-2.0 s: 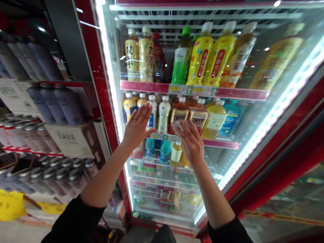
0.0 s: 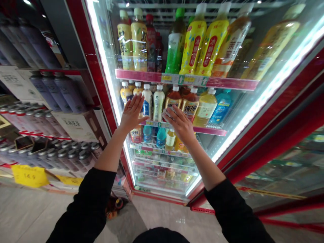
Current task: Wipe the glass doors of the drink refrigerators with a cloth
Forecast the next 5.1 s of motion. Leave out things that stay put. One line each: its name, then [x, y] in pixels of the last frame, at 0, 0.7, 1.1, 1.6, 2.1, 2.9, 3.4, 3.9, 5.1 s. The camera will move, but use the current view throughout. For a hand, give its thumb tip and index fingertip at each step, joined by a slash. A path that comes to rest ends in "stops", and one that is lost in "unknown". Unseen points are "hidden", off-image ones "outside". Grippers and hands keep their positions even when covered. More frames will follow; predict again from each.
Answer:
small white cloth: [167, 115] [181, 120] [167, 117] [170, 117] [179, 116] [196, 112] [205, 111] [210, 111] [218, 113]
left hand: [150, 117]/[143, 96] [150, 117]/[143, 97] [156, 118]/[147, 98] [171, 124]/[163, 103] [170, 125]/[163, 102] [179, 125]/[183, 103] [183, 124]/[187, 102] [183, 125]/[187, 102] [185, 126]/[184, 103]
right hand: [173, 120]/[162, 112] [184, 124]/[174, 117] [172, 122]/[162, 116] [174, 123]/[164, 116] [183, 122]/[175, 113] [198, 119]/[193, 109] [204, 119]/[199, 108] [209, 118]/[206, 107] [216, 123]/[220, 110]

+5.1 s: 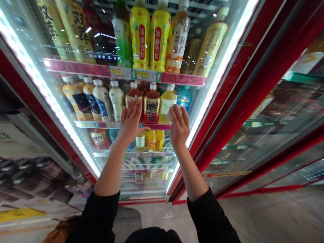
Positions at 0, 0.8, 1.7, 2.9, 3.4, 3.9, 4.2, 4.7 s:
small white cloth: [174, 110] [178, 129] [183, 109] [191, 118] [191, 122] [186, 123] [181, 121] [187, 121]
left hand: [148, 126]/[139, 101] [153, 129]/[151, 107] [170, 124]/[169, 100] [183, 128]/[196, 114] [183, 124]/[194, 115] [188, 129]/[190, 116] [179, 127]/[188, 118] [182, 126]/[193, 118]
right hand: [174, 121]/[172, 107] [178, 135]/[172, 124] [184, 117]/[184, 102] [189, 122]/[187, 116] [192, 127]/[190, 120] [199, 123]/[202, 110] [199, 123]/[202, 111] [201, 124]/[208, 111]

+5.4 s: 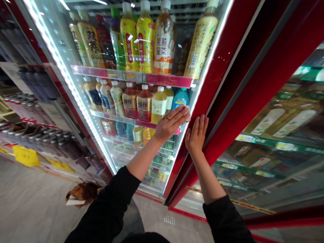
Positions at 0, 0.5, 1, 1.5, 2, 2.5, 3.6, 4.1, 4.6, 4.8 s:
small white cloth: [186, 115] [186, 121] [196, 113] [200, 117] [188, 128] [187, 133] [186, 134] [193, 132] [198, 129] [182, 134]
left hand: [178, 122]/[189, 113] [179, 127]/[190, 120] [187, 119]/[203, 112] [190, 124]/[206, 115] [180, 132]/[192, 126] [182, 140]/[193, 135] [179, 139]/[190, 135] [184, 137]/[196, 131] [190, 136]/[203, 128] [175, 138]/[186, 134]
right hand: [189, 130]/[197, 119] [190, 129]/[197, 118] [189, 135]/[203, 124] [190, 142]/[202, 128] [191, 143]/[201, 131] [190, 145]/[197, 131] [188, 149]/[196, 135] [195, 160]/[197, 145] [191, 162]/[195, 147] [192, 162]/[197, 148]

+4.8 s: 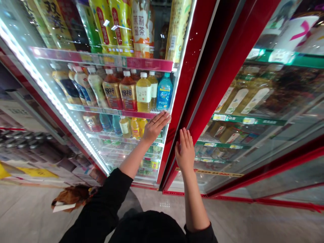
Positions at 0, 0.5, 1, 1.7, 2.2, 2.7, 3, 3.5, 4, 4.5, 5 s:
small white cloth: [168, 117] [165, 114] [160, 113] [147, 111] [142, 104] [134, 107] [144, 105] [140, 107] [141, 109] [141, 109] [132, 107]
left hand: [162, 123]/[171, 116] [160, 121]/[169, 114] [154, 120]/[164, 114] [146, 120]/[148, 110] [140, 112]/[144, 104] [133, 115]/[135, 107] [140, 114]/[149, 105] [139, 114]/[142, 105] [138, 115]/[143, 107] [140, 115]/[146, 107] [129, 114]/[134, 106]
right hand: [179, 143]/[182, 129] [168, 138]/[170, 124] [163, 135]/[165, 122] [154, 132]/[156, 119] [154, 132]/[154, 118] [150, 133]/[151, 119] [147, 131]/[149, 119] [150, 133]/[152, 119] [154, 133]/[156, 119] [151, 133]/[152, 118] [150, 129]/[151, 114]

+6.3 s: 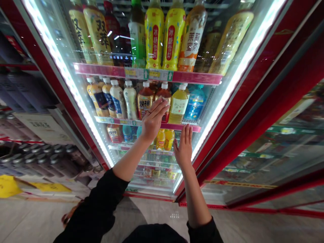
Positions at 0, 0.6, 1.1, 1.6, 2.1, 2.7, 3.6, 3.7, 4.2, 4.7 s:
small white cloth: [165, 103] [160, 109] [143, 107] [132, 116] [131, 126] [118, 121] [123, 109] [126, 115] [132, 111] [124, 103]
left hand: [159, 115]/[169, 102] [155, 119]/[163, 109] [141, 116]/[147, 106] [130, 123]/[134, 117] [130, 131]/[134, 125] [117, 127]/[121, 121] [124, 118]/[124, 108] [125, 124]/[126, 116] [129, 120]/[134, 111] [126, 113]/[125, 103]
right hand: [177, 139]/[185, 125] [166, 137]/[172, 123] [162, 136]/[169, 123] [153, 137]/[157, 125] [154, 135]/[159, 123] [153, 134]/[158, 122] [136, 129]/[149, 118] [136, 129]/[149, 118] [134, 129]/[146, 119] [134, 130]/[144, 120]

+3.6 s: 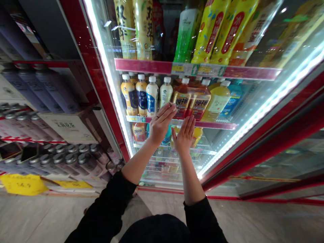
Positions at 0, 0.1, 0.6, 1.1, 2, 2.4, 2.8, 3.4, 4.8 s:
small white cloth: [173, 109] [174, 115] [178, 110] [175, 102] [153, 118] [157, 119] [150, 109] [138, 110] [126, 105]
left hand: [169, 118]/[180, 109] [169, 124]/[179, 117] [172, 120]/[185, 111] [171, 112]/[183, 103] [151, 126]/[159, 119] [155, 126]/[163, 120] [148, 118]/[154, 109] [138, 118]/[141, 110] [128, 110]/[128, 100]
right hand: [172, 128]/[188, 117] [172, 128]/[189, 117] [171, 129]/[187, 118] [171, 129]/[187, 119] [162, 130]/[175, 119] [164, 129]/[175, 118] [162, 129]/[176, 117] stops

